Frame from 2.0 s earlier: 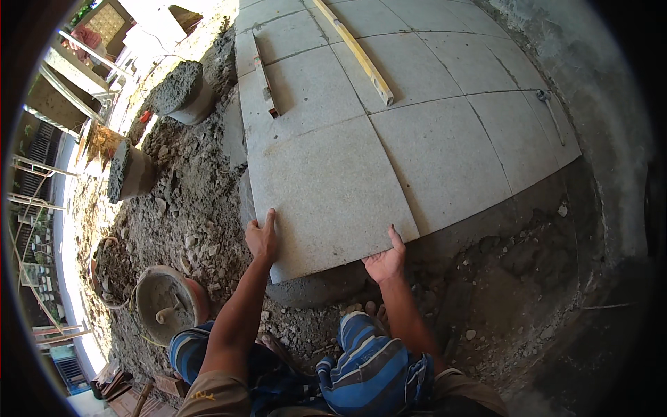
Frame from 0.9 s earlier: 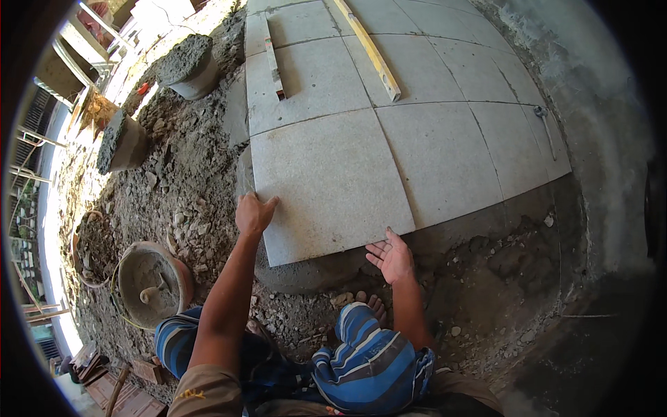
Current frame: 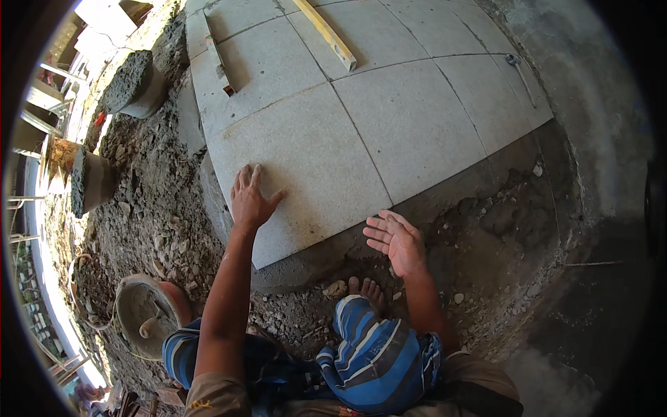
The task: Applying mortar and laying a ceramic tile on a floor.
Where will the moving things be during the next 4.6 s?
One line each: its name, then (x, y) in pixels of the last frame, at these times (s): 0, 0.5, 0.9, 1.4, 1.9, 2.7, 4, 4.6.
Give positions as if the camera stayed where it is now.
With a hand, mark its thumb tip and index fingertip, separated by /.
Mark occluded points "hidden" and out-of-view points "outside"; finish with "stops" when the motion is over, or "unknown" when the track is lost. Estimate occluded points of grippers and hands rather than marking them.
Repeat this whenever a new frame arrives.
rubber mallet with wooden handle: (520, 76) (520, 76) (520, 76) (520, 76) (520, 76) (518, 77) (471, 54) (302, 130)
mortar-covered trowel with dark handle: hidden (438, 279) (472, 286) hidden hidden hidden hidden hidden
left hand: (282, 193)/(257, 166) (247, 182)/(231, 148) (259, 137)/(241, 113) (296, 132)/(271, 106) (276, 139)/(253, 113) (286, 249)/(255, 244) (297, 158)/(261, 143) (305, 154)/(262, 142)
right hand: (392, 217)/(381, 212) (436, 295)/(450, 293) (466, 300)/(484, 304) (511, 226)/(519, 216) (526, 168)/(530, 169) (513, 98)/(519, 97) (482, 75)/(482, 82) (316, 145)/(327, 151)

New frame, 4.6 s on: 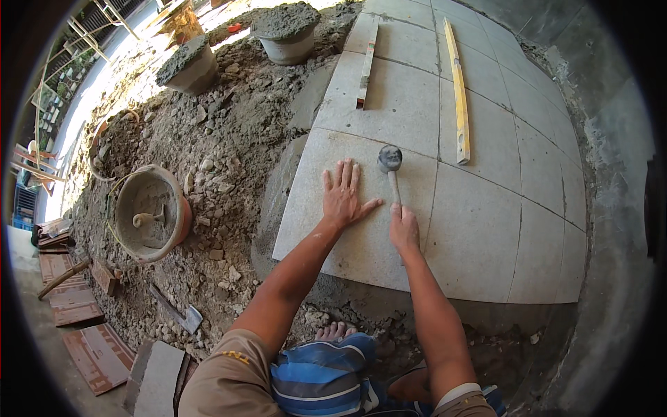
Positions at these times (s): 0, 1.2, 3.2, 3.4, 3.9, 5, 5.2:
rubber mallet with wooden handle: (394, 182) (363, 174) (365, 191) (385, 191) (375, 181) (384, 169) (375, 172)
right hand: (395, 202)/(398, 213) (368, 201)/(374, 208) (370, 230)/(371, 235) (390, 243)/(391, 234) (377, 227)/(384, 227) (387, 209)/(393, 211) (382, 209)/(390, 212)

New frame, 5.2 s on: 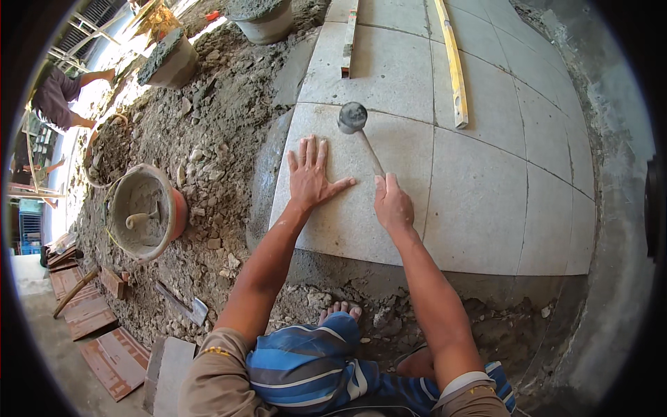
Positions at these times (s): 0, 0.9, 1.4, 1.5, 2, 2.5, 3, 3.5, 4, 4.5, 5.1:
rubber mallet with wooden handle: (366, 142) (367, 133) (411, 145) (407, 150) (394, 141) (392, 150) (387, 161) (390, 165) (394, 162) (392, 170) (432, 158)
right hand: (377, 181)/(386, 183) (378, 181)/(387, 187) (408, 195)/(410, 194) (406, 192)/(410, 194) (399, 193)/(405, 199) (396, 201)/(402, 207) (395, 201)/(398, 209) (397, 205)/(401, 212) (395, 204)/(400, 212) (396, 214)/(403, 221) (437, 208)/(440, 215)

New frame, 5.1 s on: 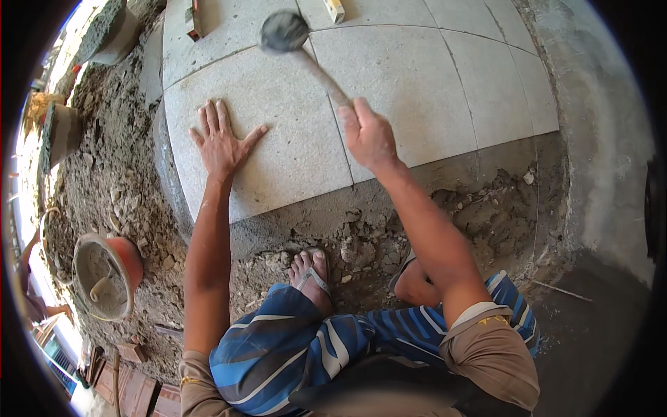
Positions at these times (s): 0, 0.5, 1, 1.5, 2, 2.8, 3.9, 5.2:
rubber mallet with wooden handle: (310, 65) (404, 63) (429, 73) (437, 118) (432, 131) (292, 113) (363, 77) (266, 60)
right hand: (340, 112)/(351, 118) (414, 105)/(426, 99) (434, 111)/(444, 110) (442, 155)/(452, 149) (439, 168)/(448, 165) (335, 153)/(342, 141) (376, 123)/(370, 134) (286, 117)/(295, 121)

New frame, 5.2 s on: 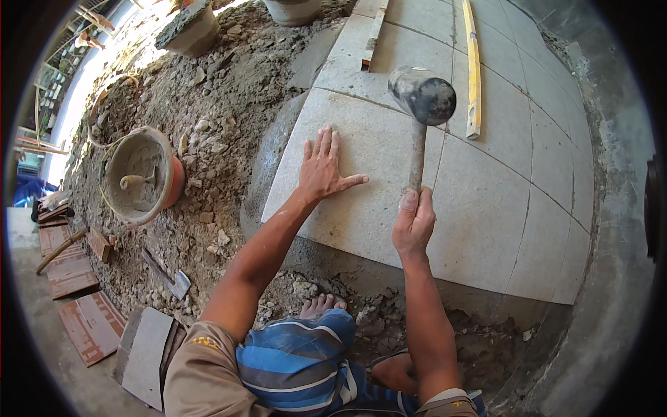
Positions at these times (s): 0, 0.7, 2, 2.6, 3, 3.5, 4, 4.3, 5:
rubber mallet with wooden handle: (419, 139) (375, 158) (370, 170) (379, 177) (369, 140) (344, 169) (370, 225) (405, 207) (385, 266)
left hand: (367, 183)/(335, 134) (362, 183)/(324, 136) (355, 195)/(305, 156) unknown
right hand: (406, 192)/(406, 198) (388, 192)/(396, 201) (378, 209)/(388, 214) (387, 217)/(397, 222) (370, 187)/(379, 190) (361, 209)/(373, 217) (379, 258)/(385, 264) (407, 251)/(400, 259) (385, 288)/(388, 293)

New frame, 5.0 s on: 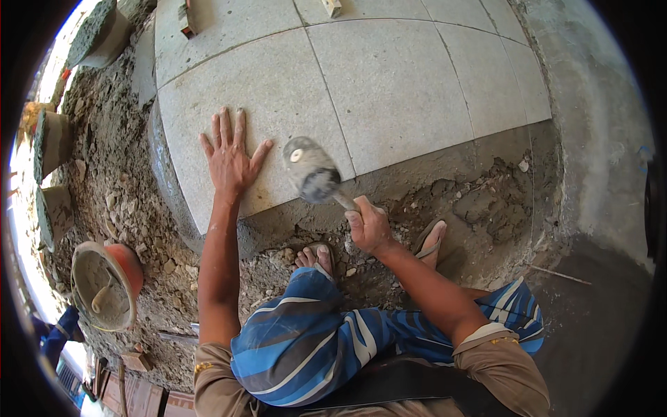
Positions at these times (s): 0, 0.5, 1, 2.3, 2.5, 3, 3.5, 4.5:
rubber mallet with wooden handle: (331, 189) (318, 148) (305, 111) (224, 98) (220, 106) (239, 99) (234, 84) (239, 71)
right hand: (345, 210)/(354, 210) (342, 188)/(348, 189) (335, 145)/(345, 147) (259, 127)/(275, 124) (252, 124)/(270, 121) (266, 124)/(282, 132) (262, 101)/(278, 104) (273, 105)/(291, 109)

